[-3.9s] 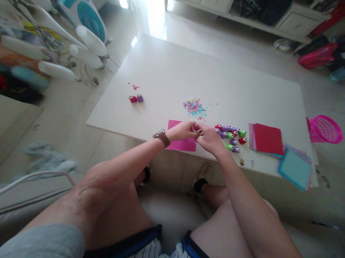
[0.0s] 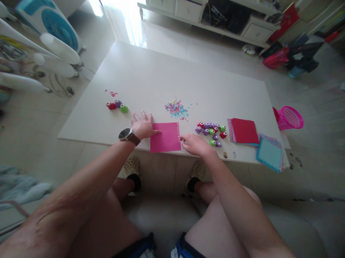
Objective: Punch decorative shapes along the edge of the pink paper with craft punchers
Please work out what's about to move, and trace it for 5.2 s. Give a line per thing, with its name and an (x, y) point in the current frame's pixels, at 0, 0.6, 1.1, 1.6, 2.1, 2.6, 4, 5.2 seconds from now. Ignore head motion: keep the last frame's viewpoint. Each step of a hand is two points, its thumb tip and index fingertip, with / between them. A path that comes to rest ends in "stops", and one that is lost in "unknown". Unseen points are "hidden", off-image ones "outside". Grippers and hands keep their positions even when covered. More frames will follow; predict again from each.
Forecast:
purple craft puncher: (198, 130) (194, 129) (188, 137) (184, 137) (183, 137) (183, 138) (181, 142) (181, 141)
left hand: (164, 131)/(150, 113) (161, 128)/(151, 116) (168, 136)/(170, 121) (163, 130)/(169, 128) (163, 129)/(171, 123) (164, 130)/(171, 123) (172, 144)/(170, 139) (181, 143)/(172, 139)
right hand: (183, 144)/(179, 143) (192, 135)/(192, 131) (189, 138)/(185, 136) (187, 139)/(182, 137) (186, 139)/(181, 138) (186, 139)/(181, 139) (180, 143)/(179, 144) (178, 144)/(179, 140)

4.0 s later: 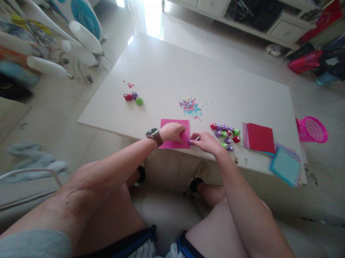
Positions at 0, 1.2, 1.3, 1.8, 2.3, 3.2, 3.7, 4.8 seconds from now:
purple craft puncher: (192, 141) (192, 140) (192, 139) (194, 138) (199, 137) (196, 137) stops
left hand: (182, 142)/(180, 137) (191, 142)/(182, 136) (191, 142)/(181, 136) (183, 144)/(180, 136) stops
right hand: (190, 142)/(189, 142) (188, 143)/(189, 138) (189, 143)/(190, 138) (196, 140)/(192, 139) (200, 139)/(193, 137) (195, 139)/(192, 135) stops

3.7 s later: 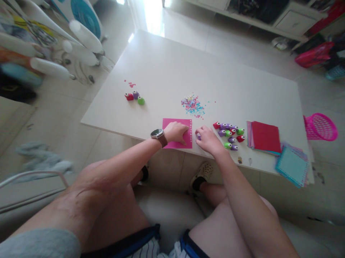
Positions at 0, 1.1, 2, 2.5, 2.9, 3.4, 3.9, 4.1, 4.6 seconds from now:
purple craft puncher: (198, 136) (198, 137) (198, 137) (198, 137) (198, 137) (199, 137) (195, 133) (194, 132) (167, 113)
left hand: (185, 143)/(183, 136) (185, 143)/(183, 136) (186, 143)/(183, 136) (186, 143)/(183, 136) (186, 143)/(183, 136) (186, 143)/(183, 136) (188, 137)/(189, 134) (191, 133)/(193, 134) (168, 116)/(168, 113)
right hand: (198, 139)/(195, 136) (200, 139)/(194, 135) (202, 139)/(194, 136) (203, 139)/(194, 136) (202, 140)/(194, 135) (202, 139)/(195, 138) (194, 136)/(191, 133) (191, 135)/(189, 131) (189, 134)/(185, 127)

